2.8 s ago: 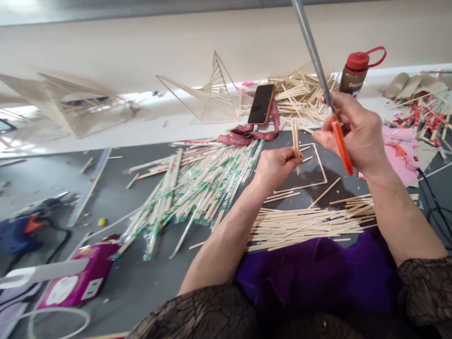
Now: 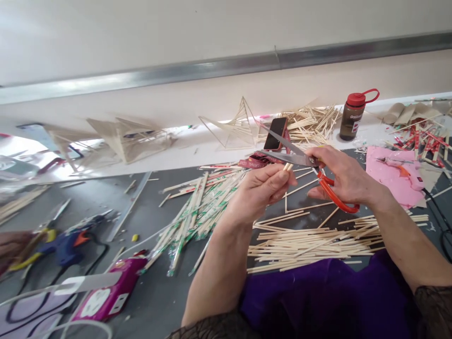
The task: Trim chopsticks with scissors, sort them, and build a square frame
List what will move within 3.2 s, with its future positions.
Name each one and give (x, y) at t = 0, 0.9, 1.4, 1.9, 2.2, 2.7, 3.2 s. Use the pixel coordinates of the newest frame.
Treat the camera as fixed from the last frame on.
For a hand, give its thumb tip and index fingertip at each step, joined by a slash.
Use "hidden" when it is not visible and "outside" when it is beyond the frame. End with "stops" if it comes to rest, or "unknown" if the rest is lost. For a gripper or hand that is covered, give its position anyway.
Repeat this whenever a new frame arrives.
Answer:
scissors with orange and yellow handles: (313, 162) (304, 180) (304, 182) (302, 184) (304, 183) (304, 181) (307, 178)
bare wooden chopsticks: (284, 173) (279, 185) (276, 190) (274, 191) (274, 190) (276, 189) (280, 183)
left hand: (293, 172)/(293, 186) (279, 192)/(278, 208) (274, 192)/(278, 209) (271, 194)/(278, 210) (274, 196)/(279, 208) (277, 194)/(282, 207) (279, 189)/(283, 201)
right hand: (308, 194)/(303, 160) (304, 211)/(293, 174) (305, 216)/(295, 179) (304, 218)/(292, 181) (302, 214)/(292, 183) (305, 206)/(293, 180) (316, 191)/(296, 179)

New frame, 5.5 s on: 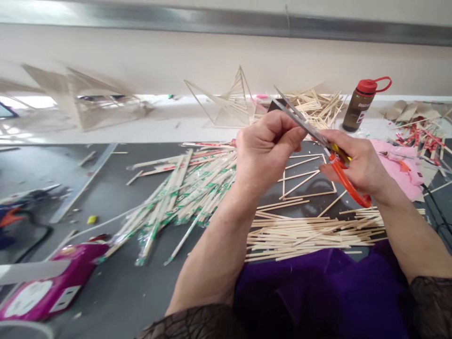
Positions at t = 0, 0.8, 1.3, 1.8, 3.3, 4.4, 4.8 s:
scissors with orange and yellow handles: (323, 141) (327, 147) (326, 142) (327, 145) (331, 140) (330, 138) (334, 141)
bare wooden chopsticks: (295, 136) (303, 138) (305, 138) (305, 143) (308, 136) (305, 129) (310, 137)
left hand: (310, 127)/(301, 137) (318, 137)/(299, 148) (320, 137)/(309, 143) (319, 139)/(310, 147) (321, 134)/(310, 156) (302, 133)/(300, 139) (322, 136)/(306, 147)
right hand: (323, 166)/(309, 141) (329, 168)/(311, 151) (316, 173)/(314, 139) (313, 181)/(312, 138) (320, 170)/(320, 144) (319, 166)/(317, 139) (327, 168)/(321, 140)

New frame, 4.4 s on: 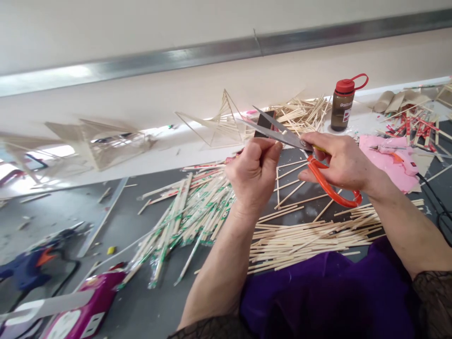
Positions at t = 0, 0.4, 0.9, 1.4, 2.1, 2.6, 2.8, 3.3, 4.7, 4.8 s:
scissors with orange and yellow handles: (305, 146) (310, 148) (312, 152) (301, 148) (312, 152) (315, 155) (316, 153) (300, 150) (310, 151) (309, 146)
bare wooden chopsticks: (279, 141) (281, 150) (274, 176) (271, 146) (277, 169) (277, 189) (278, 184) (271, 145) (273, 178) (278, 147)
left hand: (277, 146)/(277, 151) (290, 148)/(282, 159) (288, 157)/(286, 167) (278, 143)/(275, 158) (300, 151)/(279, 179) (298, 158)/(271, 185) (301, 153)/(279, 181) (279, 146)/(279, 157) (295, 148)/(287, 173) (284, 143)/(286, 156)
right hand: (298, 175)/(294, 148) (307, 175)/(298, 149) (310, 179)/(300, 156) (295, 174)/(296, 156) (312, 180)/(303, 158) (318, 184)/(303, 160) (316, 179)/(305, 162) (295, 175)/(291, 155) (311, 175)/(303, 156) (308, 171)/(302, 152)

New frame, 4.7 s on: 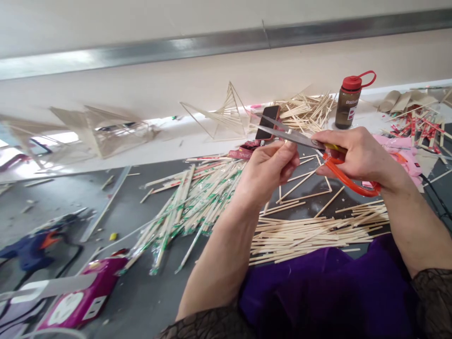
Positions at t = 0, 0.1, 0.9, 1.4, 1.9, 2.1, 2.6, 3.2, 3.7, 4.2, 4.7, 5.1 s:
bare wooden chopsticks: (278, 170) (284, 140) (279, 139) (271, 168) (273, 135) (273, 139) (265, 167) (278, 142) (279, 145) (270, 175) (280, 139) (280, 139)
left hand: (301, 141)/(292, 166) (290, 136)/(291, 150) (290, 130)/(283, 164) (291, 133)/(286, 160) (273, 133)/(271, 145) (279, 132)/(274, 147) (286, 136)/(279, 157) (291, 137)/(278, 144) (293, 137)/(282, 147) (293, 150)/(275, 160) (289, 134)/(278, 143) (287, 133)/(277, 146)
right hand: (315, 170)/(307, 150) (312, 165)/(307, 146) (312, 169)/(304, 148) (314, 168)/(310, 154) (306, 168)/(299, 150) (309, 170)/(300, 152) (317, 172)/(307, 161) (304, 177)/(299, 145) (303, 182)/(298, 151) (308, 187)/(301, 158) (302, 176)/(298, 148) (303, 177)/(299, 150)

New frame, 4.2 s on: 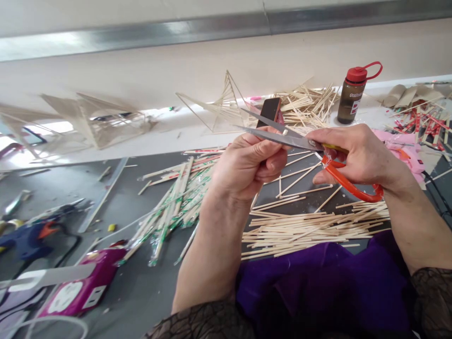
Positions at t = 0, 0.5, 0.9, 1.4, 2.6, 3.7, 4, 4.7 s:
bare wooden chopsticks: (270, 168) (281, 130) (280, 130) (282, 138) (286, 138) (285, 137) (281, 140) (284, 141)
left hand: (295, 141)/(275, 153) (291, 126)/(279, 135) (289, 124)/(277, 137) (297, 131)/(286, 142) (298, 129)/(289, 138) (294, 134)/(287, 139) (289, 138)/(288, 140) (298, 136)/(288, 143)
right hand: (309, 181)/(303, 151) (303, 170)/(299, 141) (304, 171)/(301, 143) (310, 173)/(308, 151) (303, 174)/(299, 142) (306, 174)/(300, 145) (305, 176)/(298, 142) (304, 179)/(297, 141)

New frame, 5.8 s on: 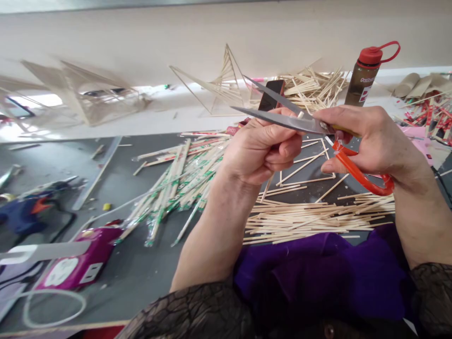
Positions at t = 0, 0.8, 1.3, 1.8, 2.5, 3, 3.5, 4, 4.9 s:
scissors with orange and yellow handles: (323, 127) (317, 120) (318, 122) (316, 121) (324, 128) (326, 132) (317, 119) (326, 126) (320, 125)
bare wooden chopsticks: (282, 153) (296, 119) (294, 120) (290, 133) (284, 153) (284, 161) (289, 112) (293, 126) (296, 125)
left hand: (310, 108)/(292, 130) (308, 115)/(297, 122) (308, 114)/(296, 121) unknown
right hand: (316, 169)/(303, 132) (303, 161)/(299, 115) (305, 160)/(297, 115) (303, 159)/(296, 116) (315, 169)/(305, 129) (319, 176)/(305, 133) (301, 154)/(301, 124) (316, 165)/(306, 128) (310, 167)/(303, 120)

